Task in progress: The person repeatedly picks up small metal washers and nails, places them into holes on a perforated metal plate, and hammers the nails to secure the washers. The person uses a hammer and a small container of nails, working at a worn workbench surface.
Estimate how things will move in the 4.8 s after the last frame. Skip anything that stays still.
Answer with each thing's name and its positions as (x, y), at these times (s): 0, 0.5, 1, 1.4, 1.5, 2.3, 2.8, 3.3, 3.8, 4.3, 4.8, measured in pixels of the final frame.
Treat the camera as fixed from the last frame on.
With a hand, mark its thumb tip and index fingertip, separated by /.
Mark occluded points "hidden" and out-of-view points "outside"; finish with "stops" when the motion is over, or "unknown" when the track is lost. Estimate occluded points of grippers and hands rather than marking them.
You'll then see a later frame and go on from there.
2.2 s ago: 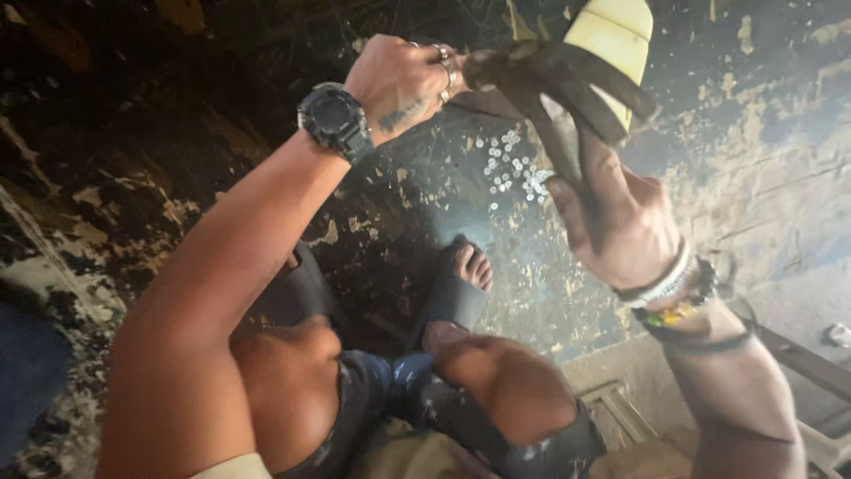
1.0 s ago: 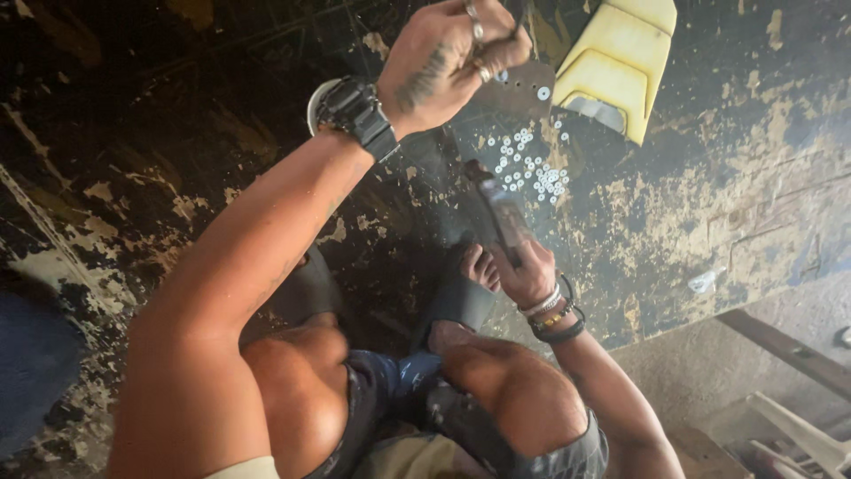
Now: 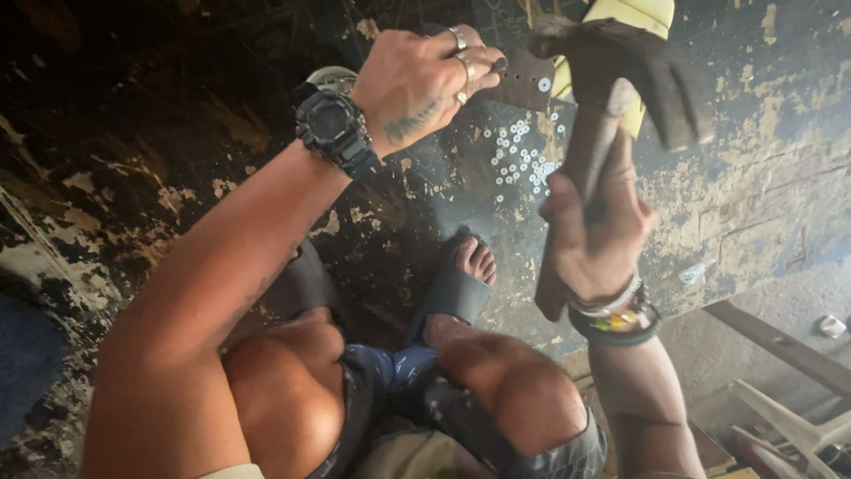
claw hammer: (592, 133) (568, 145) (572, 145) (574, 151) (573, 153) (573, 152) (587, 152) (577, 174) (551, 149) (551, 206) (509, 206)
large dark nail: (497, 65) (477, 9) (452, 22) (454, 27) (449, 26) (468, 49) (474, 51) (481, 52) (476, 57) outside (432, 34)
left hand: (493, 79)/(490, 67) (480, 17)/(475, 17) (448, 39)/(453, 24) (450, 46)/(450, 32) (447, 46)/(447, 32) (463, 64)/(467, 42) (457, 51)/(470, 48) (488, 60)/(482, 47) (483, 74)/(468, 59) (458, 9)/(459, 17) (463, 223)/(455, 210)
right hand: (559, 177)/(620, 115) (546, 170)/(592, 114) (551, 178)/(595, 121) (554, 184)/(597, 131) (554, 184)/(599, 132) (556, 181)/(598, 125) (564, 183)/(604, 109) (561, 197)/(593, 144) (528, 174)/(559, 116) (532, 235)/(539, 193) (441, 234)/(452, 203)

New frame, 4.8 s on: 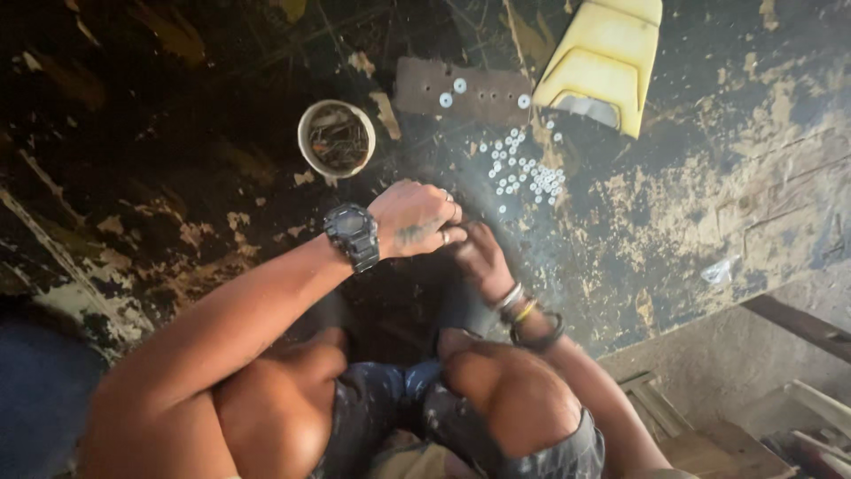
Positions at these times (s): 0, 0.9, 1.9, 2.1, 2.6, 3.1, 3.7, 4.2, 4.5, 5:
claw hammer: (481, 222) (437, 224) (486, 238) (486, 238) (486, 238) (472, 242) (463, 243) (451, 245) (453, 235) (650, 219)
large dark nail: (400, 68) (397, 120) (449, 199) (458, 213) (507, 122) (520, 71) (521, 73) (510, 94) (525, 83) (525, 84)
left hand: (459, 238)/(451, 225) (420, 102)/(424, 111) (462, 131)/(469, 152) (470, 221)/(470, 208) (515, 135)/(506, 135) (528, 95)/(526, 82) (530, 89)/(530, 79) (493, 105)/(513, 99) (505, 93)/(521, 94) (511, 96)/(517, 92)
right hand: (442, 248)/(451, 217) (439, 211)/(428, 221) (465, 212)/(456, 201) (499, 220)/(492, 198) (476, 236)/(513, 189) (475, 264)/(486, 242) (460, 276)/(471, 252) (470, 271)/(475, 252) (454, 259)/(468, 223) (626, 230)/(648, 197)

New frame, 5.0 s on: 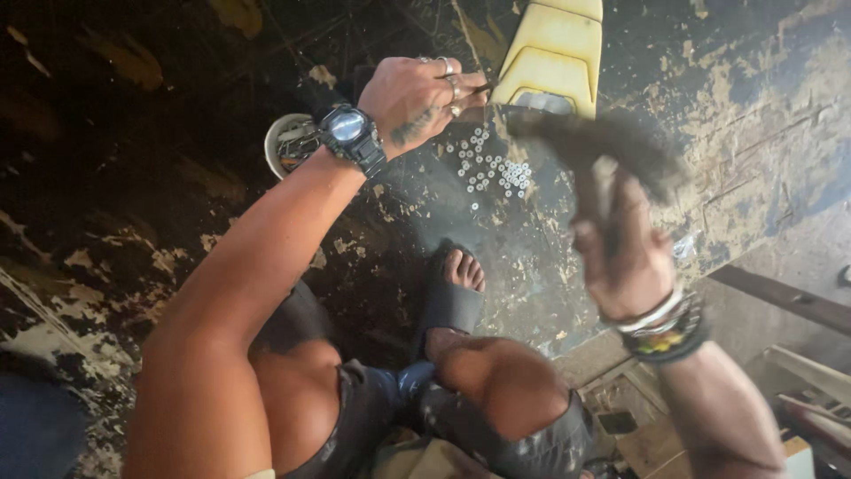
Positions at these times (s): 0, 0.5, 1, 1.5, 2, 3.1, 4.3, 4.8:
claw hammer: (598, 186) (614, 158) (611, 166) (550, 149) (529, 140) (440, 244) (410, 258) (410, 258)
large dark nail: (481, 88) (477, 90) (463, 80) (459, 85) (446, 89) hidden hidden hidden
left hand: (470, 101)/(476, 96) (466, 97)/(477, 93) (465, 91)/(460, 85) (459, 98)/(465, 90) (451, 99)/(447, 89) (433, 208)/(410, 204) (228, 60)/(247, 112) (214, 161)/(217, 175)
right hand: (589, 214)/(606, 182) (592, 180)/(639, 104) (585, 181)/(628, 120) (528, 171)/(561, 117) (510, 179)/(540, 124) (444, 270)/(444, 240) (391, 216)/(394, 216) (349, 153)/(343, 145)

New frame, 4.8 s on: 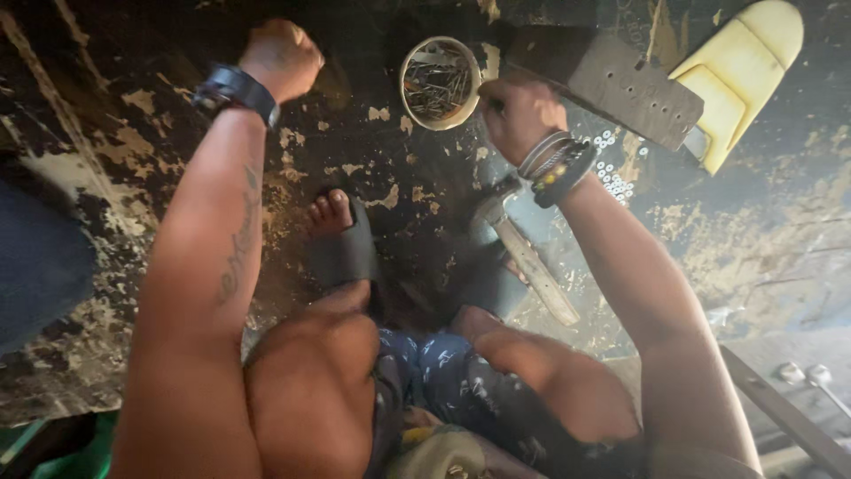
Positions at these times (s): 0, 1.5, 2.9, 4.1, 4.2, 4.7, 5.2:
silver rivet pin: hidden hidden (445, 28) (450, 22) (450, 23) (454, 10) (444, 17)
short dark metal rod: hidden hidden (501, 53) (496, 45) (496, 46) (517, 38) (513, 40)
left hand: (326, 46)/(321, 62) (418, 18)/(438, 21) outside (403, 3)/(420, 1) (404, 4)/(425, 3) outside (423, 1)/(450, 5)
right hand: (483, 101)/(477, 89) (456, 81)/(458, 74) (471, 36)/(479, 32) (468, 31)/(473, 23) (468, 32)/(473, 24) (478, 25)/(481, 15) (467, 33)/(469, 27)

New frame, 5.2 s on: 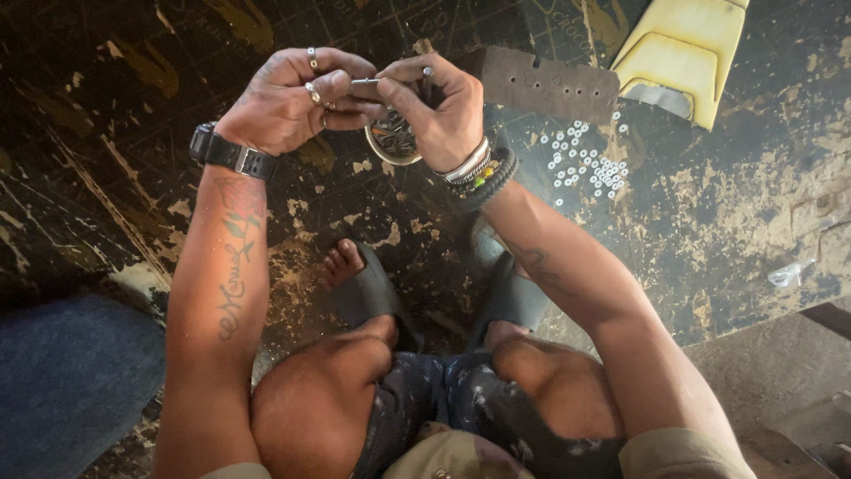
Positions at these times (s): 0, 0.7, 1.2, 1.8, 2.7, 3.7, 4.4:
silver rivet pin: (364, 81) (369, 85) (428, 6) outside (410, 19) (401, 33) (407, 98)
short dark metal rod: (427, 80) (414, 83) (478, 29) (508, 15) (487, 37) (477, 35) hidden
left hand: (341, 76)/(369, 70) (359, 71)/(383, 71) (306, 80)/(320, 79) (346, 13)/outside (364, 9)/outside (372, 34)/(389, 9) (251, 65)/(252, 55)
right hand: (386, 87)/(388, 81) (382, 90)/(386, 85) (456, 39)/(450, 49) (487, 21)/(477, 21) (447, 39)/(454, 48) (438, 41)/(434, 54) (439, 110)/(436, 125)

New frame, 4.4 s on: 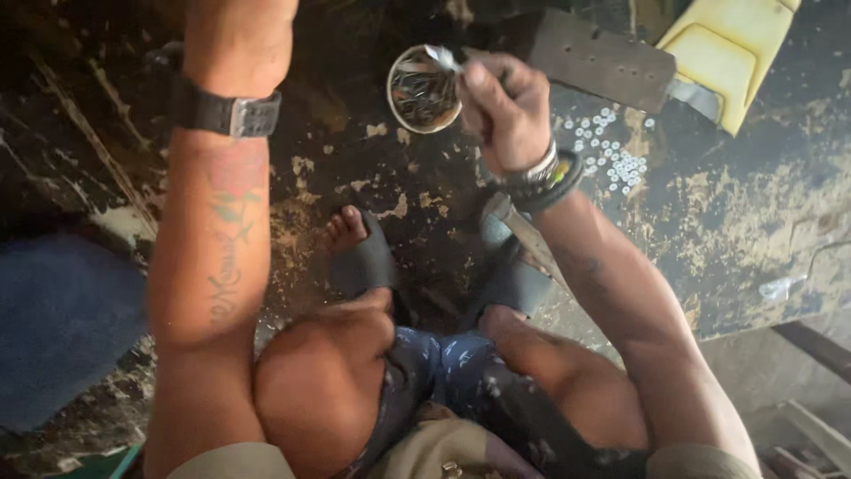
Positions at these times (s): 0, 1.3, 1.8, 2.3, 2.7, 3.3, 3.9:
large dark nail: hidden hidden (510, 116) (508, 21) (478, 9) hidden hidden
handful of silver washers: (626, 168) (639, 180) (630, 174) (620, 130) (606, 62) (618, 68) (599, 60)
left hand: outside (488, 125)/(473, 131) (504, 124)/(505, 142) (502, 40)/(518, 54) (471, 32)/(489, 44) (589, 52)/(601, 18) (566, 43)/(553, 3)
right hand: (476, 76)/(469, 92) (596, 192)/(622, 148) (605, 174)/(599, 165) (617, 111)/(622, 102) (609, 68)/(616, 45) (602, 101)/(620, 62) (642, 77)/(641, 60)

